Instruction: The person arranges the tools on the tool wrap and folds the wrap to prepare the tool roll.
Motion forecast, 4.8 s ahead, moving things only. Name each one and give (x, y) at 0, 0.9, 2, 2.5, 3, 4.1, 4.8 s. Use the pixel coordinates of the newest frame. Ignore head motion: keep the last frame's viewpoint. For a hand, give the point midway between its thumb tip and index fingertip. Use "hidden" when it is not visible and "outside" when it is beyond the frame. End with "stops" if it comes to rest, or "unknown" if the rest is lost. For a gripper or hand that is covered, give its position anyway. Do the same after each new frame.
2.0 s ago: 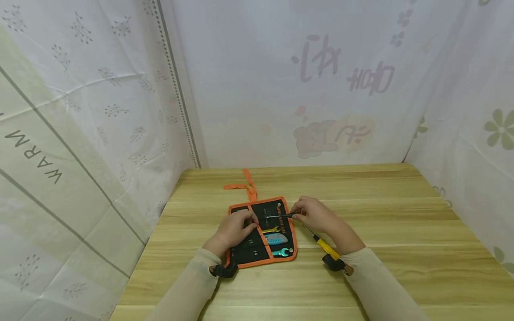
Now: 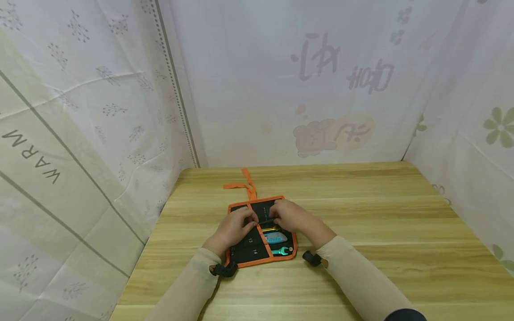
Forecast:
right hand: (266, 222) (257, 225) (267, 223) (279, 223) (292, 227) (320, 239) (324, 252)

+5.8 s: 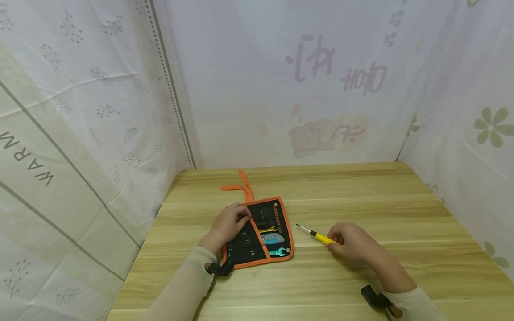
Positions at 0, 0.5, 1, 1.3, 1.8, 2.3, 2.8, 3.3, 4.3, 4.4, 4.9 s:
yellow-handled screwdriver: (320, 238) (313, 227) (305, 219) (298, 215) (291, 211) (285, 208) (280, 211) (274, 212) (269, 213) (266, 214) (261, 214)
right hand: (324, 247) (317, 234) (306, 225) (300, 220) (291, 216) (286, 212) (280, 211) (274, 213) (268, 213) (266, 214) (261, 214)

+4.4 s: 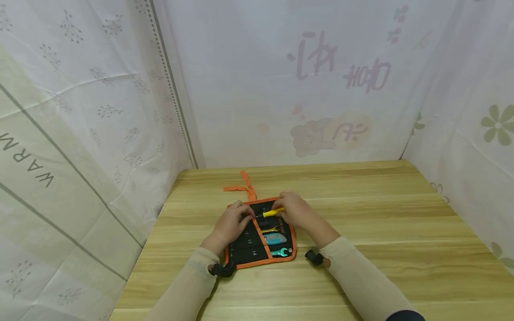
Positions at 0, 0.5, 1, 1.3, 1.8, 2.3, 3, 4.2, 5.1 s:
black tool wrap with orange trim: (261, 234) (261, 234) (261, 234) (261, 234) (261, 234) (261, 234) (259, 234) (272, 238) (285, 237)
yellow-handled screwdriver: (268, 214) (263, 214) (261, 215) (260, 215) (260, 215) (261, 215) (261, 215) (277, 219) (290, 219)
left hand: (247, 218) (247, 218) (247, 219) (246, 218) (246, 219) (246, 221) (234, 237) (242, 241) (255, 239)
right hand: (268, 214) (263, 214) (260, 216) (258, 215) (259, 215) (266, 212) (282, 232) (298, 242) (313, 244)

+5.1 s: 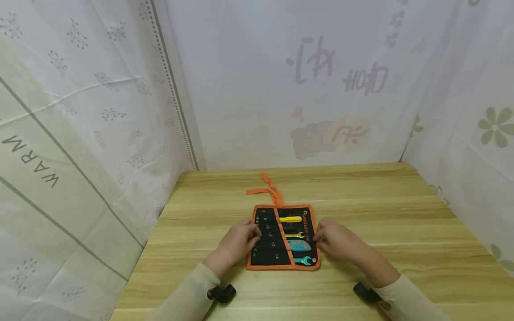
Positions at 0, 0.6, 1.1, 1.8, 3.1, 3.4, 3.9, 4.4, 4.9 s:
left hand: (254, 240) (258, 260) (257, 262) (256, 259) (256, 245) (258, 250) (257, 247) (257, 246) (257, 242)
right hand: (311, 245) (311, 256) (308, 267) (307, 254) (298, 251) (297, 250) (297, 246) (299, 245) (299, 242)

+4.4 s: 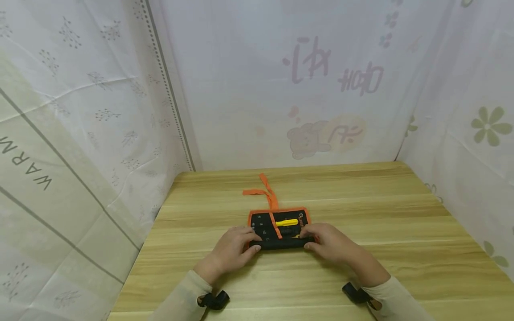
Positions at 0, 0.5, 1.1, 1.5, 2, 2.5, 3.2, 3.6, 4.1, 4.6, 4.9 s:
black tool wrap with orange trim: (279, 230) (279, 230) (279, 229) (279, 229) (279, 229) (279, 230) (281, 235) (281, 235) (281, 238) stops
yellow-handled screwdriver: (286, 223) (286, 223) (286, 223) (286, 223) (286, 223) (286, 223) (288, 231) (292, 232) hidden hidden hidden
right hand: (296, 244) (296, 242) (298, 239) (298, 236) (298, 239) (298, 234) (299, 234) (299, 237) (297, 241) stops

